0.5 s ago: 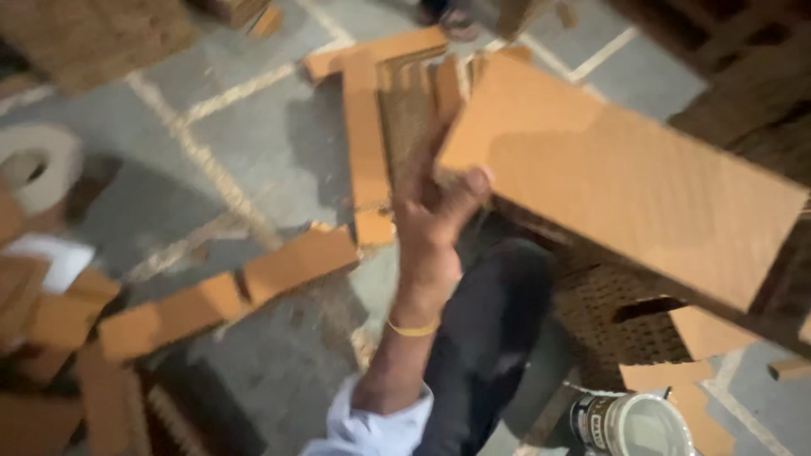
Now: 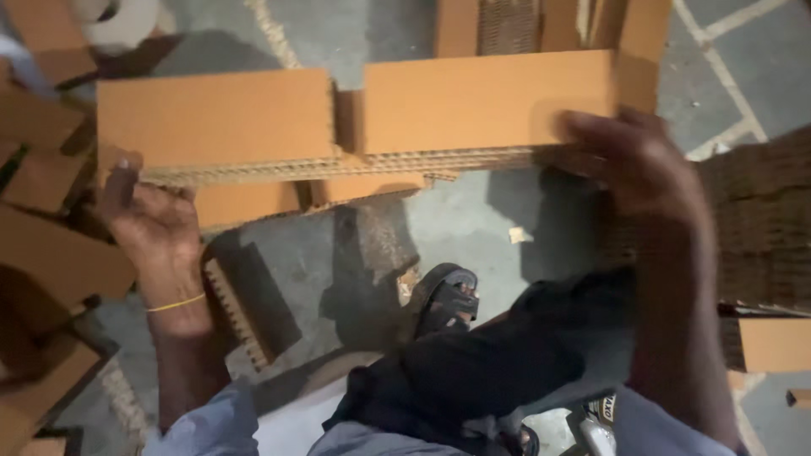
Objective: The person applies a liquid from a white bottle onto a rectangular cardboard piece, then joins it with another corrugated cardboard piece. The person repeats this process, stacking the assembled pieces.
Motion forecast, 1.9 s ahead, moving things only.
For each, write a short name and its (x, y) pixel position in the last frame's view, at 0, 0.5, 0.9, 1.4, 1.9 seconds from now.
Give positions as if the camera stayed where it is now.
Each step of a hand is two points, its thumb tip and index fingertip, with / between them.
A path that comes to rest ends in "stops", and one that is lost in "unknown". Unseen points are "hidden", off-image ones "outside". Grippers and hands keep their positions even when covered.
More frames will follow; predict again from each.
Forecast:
notched honeycomb cardboard assembly: (352, 120) (266, 156) (276, 162) (280, 166) (284, 167)
left hand: (123, 159)/(137, 142) (126, 201)/(125, 195) (136, 194)/(135, 183) (142, 197)/(149, 189) (158, 199)/(162, 190)
right hand: (585, 127)/(576, 119) (406, 134)/(417, 123) (402, 148)/(413, 142) (405, 156)/(427, 150) (408, 156)/(432, 150)

